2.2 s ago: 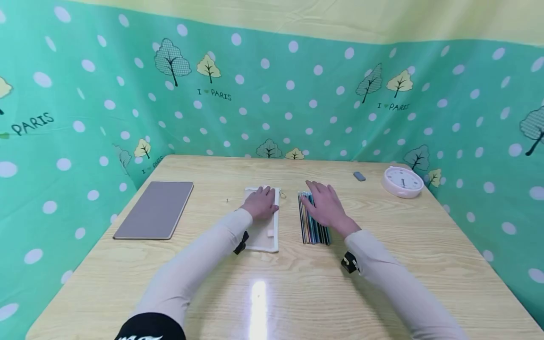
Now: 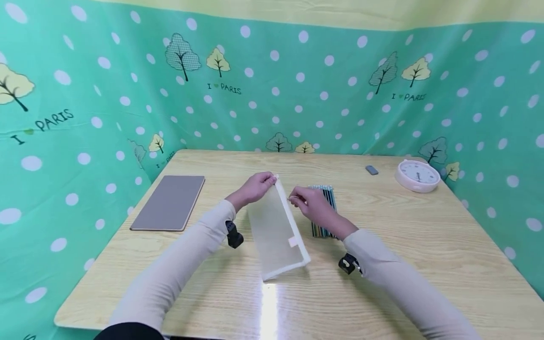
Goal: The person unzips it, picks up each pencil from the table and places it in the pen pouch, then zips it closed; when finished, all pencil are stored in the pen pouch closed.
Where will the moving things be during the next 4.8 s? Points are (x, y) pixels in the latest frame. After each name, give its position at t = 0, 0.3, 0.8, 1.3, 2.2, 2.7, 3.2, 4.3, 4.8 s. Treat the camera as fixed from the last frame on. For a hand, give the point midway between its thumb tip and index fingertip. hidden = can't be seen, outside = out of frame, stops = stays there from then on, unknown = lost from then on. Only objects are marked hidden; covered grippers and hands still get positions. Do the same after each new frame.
translucent white zip pen pouch: (276, 230) (274, 227) (264, 219) (272, 217) (270, 206) (269, 201) stops
light blue pencil: hidden hidden hidden hidden hidden (335, 213) (336, 213) (292, 177) (278, 188)
left hand: (273, 182) (266, 181) (252, 179) (253, 174) (260, 189) (258, 190) (257, 190) (258, 184) (257, 183)
right hand: (287, 200) (289, 212) (302, 241) (301, 233) (279, 217) (332, 197) (332, 198) (308, 155) (283, 170)

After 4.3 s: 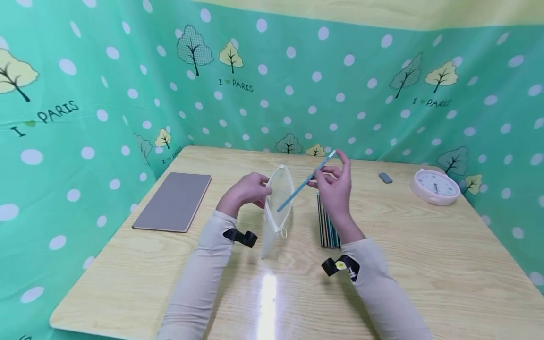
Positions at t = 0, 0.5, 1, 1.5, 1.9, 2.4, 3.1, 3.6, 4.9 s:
light blue pencil: (306, 182) (291, 194) (289, 196) (285, 203) (273, 204) stops
dark striped pencil: hidden hidden hidden hidden hidden (346, 220) (345, 223) (352, 217) (334, 170)
right hand: (323, 160) (296, 174) (292, 180) (287, 183) (305, 182) (344, 188) (342, 207) (347, 195) (336, 155)

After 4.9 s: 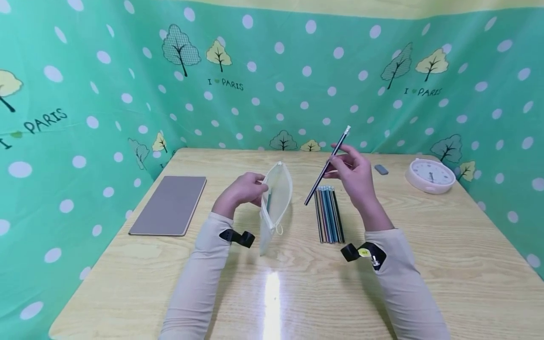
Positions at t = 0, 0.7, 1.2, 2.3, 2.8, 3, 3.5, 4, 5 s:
dark striped pencil: (327, 166) (320, 165) (291, 185) (284, 190) (277, 195) (270, 202) stops
black striped pencil: hidden hidden hidden hidden hidden hidden (339, 215) (338, 216) (331, 184)
right hand: (329, 150) (322, 150) (292, 170) (282, 181) (280, 181) (284, 179) (324, 183) (334, 198) (333, 162)

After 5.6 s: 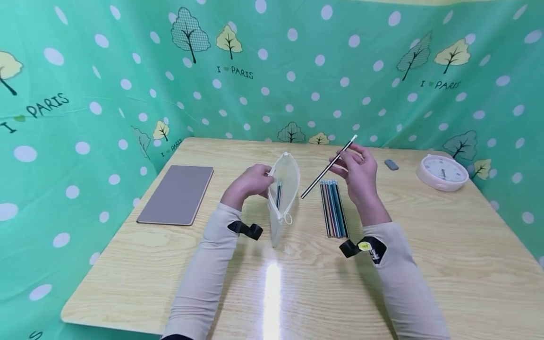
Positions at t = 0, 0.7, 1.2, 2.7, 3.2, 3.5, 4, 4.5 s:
black striped pencil: (329, 167) (313, 171) (299, 181) (287, 187) (281, 197) hidden hidden hidden
black striped pencil: hidden hidden hidden hidden (345, 212) (345, 212) (347, 212) (346, 189)
right hand: (342, 147) (326, 151) (303, 162) (291, 171) (324, 174) (340, 189) (341, 196) (347, 169)

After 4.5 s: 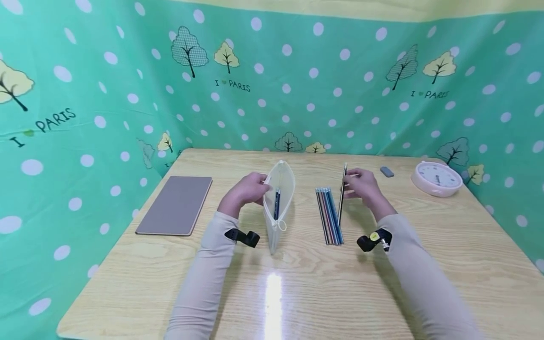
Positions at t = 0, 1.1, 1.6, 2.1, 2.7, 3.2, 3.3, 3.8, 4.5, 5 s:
black striped pencil: (342, 195) (309, 174) (298, 182) (293, 185) (294, 188) (284, 199) (282, 204) hidden hidden hidden
light blue pencil: hidden hidden hidden hidden hidden hidden hidden (335, 219) (337, 219) (333, 188)
right hand: (342, 176) (319, 160) (300, 168) (292, 178) (293, 180) (290, 178) (292, 178) (320, 184) (332, 204) (332, 170)

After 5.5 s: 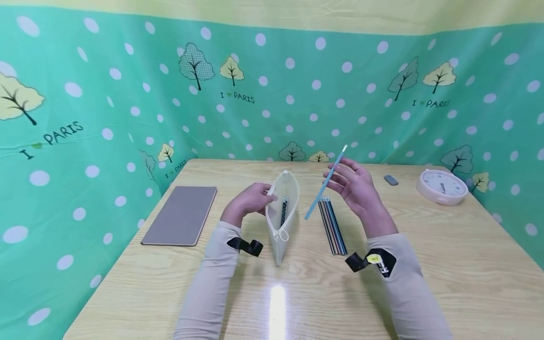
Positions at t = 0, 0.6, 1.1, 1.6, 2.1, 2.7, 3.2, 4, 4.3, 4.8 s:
light blue pencil: (326, 183) (306, 186) (297, 194) (292, 197) (293, 198) (290, 202) (285, 212) stops
right hand: (333, 162) (316, 170) (301, 179) (292, 188) (291, 191) (290, 193) (294, 190) (305, 187) (314, 185) (332, 206)

